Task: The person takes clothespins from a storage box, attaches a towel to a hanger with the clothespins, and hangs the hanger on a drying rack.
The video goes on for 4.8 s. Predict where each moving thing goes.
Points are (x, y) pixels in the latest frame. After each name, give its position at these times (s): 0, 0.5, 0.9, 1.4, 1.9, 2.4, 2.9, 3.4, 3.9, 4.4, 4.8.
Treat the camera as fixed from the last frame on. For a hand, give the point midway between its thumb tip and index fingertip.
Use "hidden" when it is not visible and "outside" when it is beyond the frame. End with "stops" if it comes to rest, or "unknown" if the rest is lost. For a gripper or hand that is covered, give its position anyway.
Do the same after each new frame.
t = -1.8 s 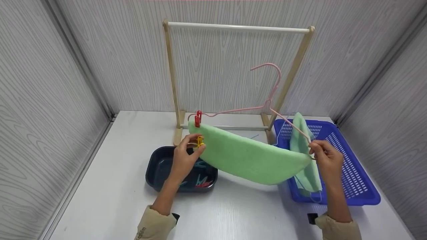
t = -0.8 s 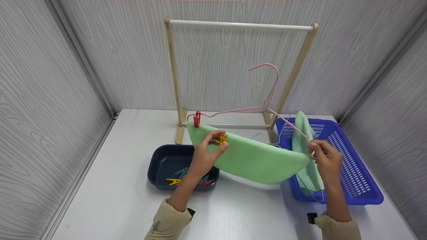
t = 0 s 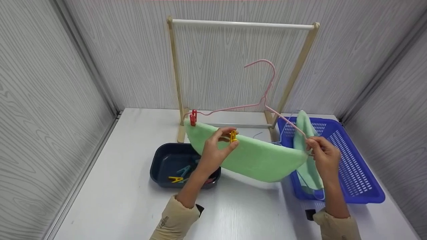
pink wire hanger: (262, 105) (259, 104) (258, 105) (258, 105) (257, 106) (254, 106) (254, 106) (251, 106) stops
light green towel: (247, 156) (244, 155) (243, 156) (243, 157) (244, 161) (225, 150) (226, 150) (226, 151) (229, 152) stops
red clothespin: (193, 118) (190, 117) (189, 118) (188, 118) (188, 119) (185, 120) (185, 121) (182, 121) (181, 121) stops
yellow clothespin: (234, 137) (238, 136) (243, 138) (252, 140) (258, 142) (258, 142) (262, 142) (264, 142) (270, 142) (274, 142) (279, 143)
left hand: (234, 132) (239, 132) (245, 134) (253, 136) (259, 138) (259, 138) (263, 138) (266, 138) (271, 138) (275, 138) (280, 140)
right hand: (305, 137) (303, 137) (301, 137) (301, 137) (301, 137) (297, 137) stops

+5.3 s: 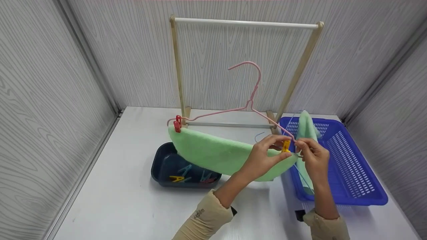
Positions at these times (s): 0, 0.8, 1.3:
pink wire hanger: (249, 109) (246, 107) (241, 106)

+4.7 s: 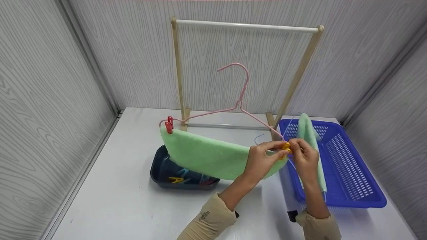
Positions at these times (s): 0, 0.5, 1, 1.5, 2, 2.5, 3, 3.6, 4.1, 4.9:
pink wire hanger: (238, 109) (238, 110) (242, 108) (246, 109) (250, 109) (254, 109) (258, 109) (261, 108) (259, 110) (257, 110)
light green towel: (223, 159) (223, 159) (226, 159) (228, 158) (237, 162) (237, 160) (240, 161) (242, 159) (241, 160) (239, 158)
red clothespin: (169, 125) (169, 127) (173, 125) (177, 124) (182, 123) (185, 123) (189, 122) stops
yellow clothespin: (286, 150) (286, 150) (288, 150) (292, 151) (296, 152) (298, 153) (302, 155) (304, 153) (303, 154) (299, 152)
left hand: (284, 144) (284, 145) (280, 143) (272, 141) (251, 135) (222, 126) (180, 114) (177, 116) stops
right hand: (288, 139) (289, 139) (291, 139) (296, 140) (300, 142) (303, 143) (307, 144) (310, 143) (308, 143) (307, 146)

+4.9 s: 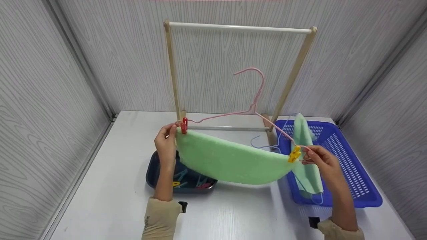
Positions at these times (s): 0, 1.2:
pink wire hanger: (252, 112) (258, 101)
light green towel: (235, 161) (242, 153)
red clothespin: (184, 125) (195, 116)
yellow clothespin: (295, 154) (301, 144)
left hand: (173, 121) (183, 111)
right hand: (303, 147) (318, 140)

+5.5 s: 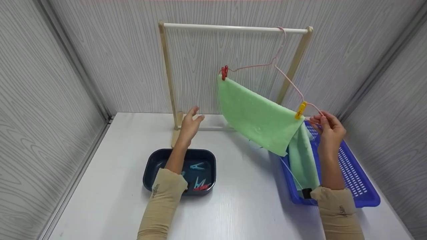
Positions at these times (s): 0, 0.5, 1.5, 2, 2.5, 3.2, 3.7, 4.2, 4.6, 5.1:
red clothespin: (224, 73) (235, 69) stops
left hand: (197, 107) (191, 130) (191, 149) (189, 154) (188, 157) (190, 162) (180, 167) (172, 174) stops
right hand: (318, 111) (315, 112) (340, 135) (364, 161) (356, 166) stops

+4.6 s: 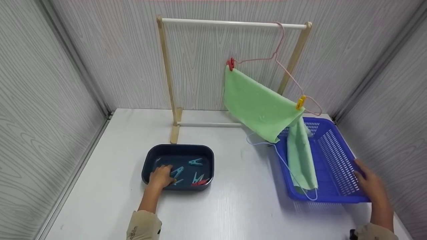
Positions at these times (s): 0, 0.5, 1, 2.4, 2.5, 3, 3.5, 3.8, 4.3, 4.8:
left hand: (171, 170) (172, 171) (173, 169) (178, 163) (179, 162) (183, 163) (188, 163) stops

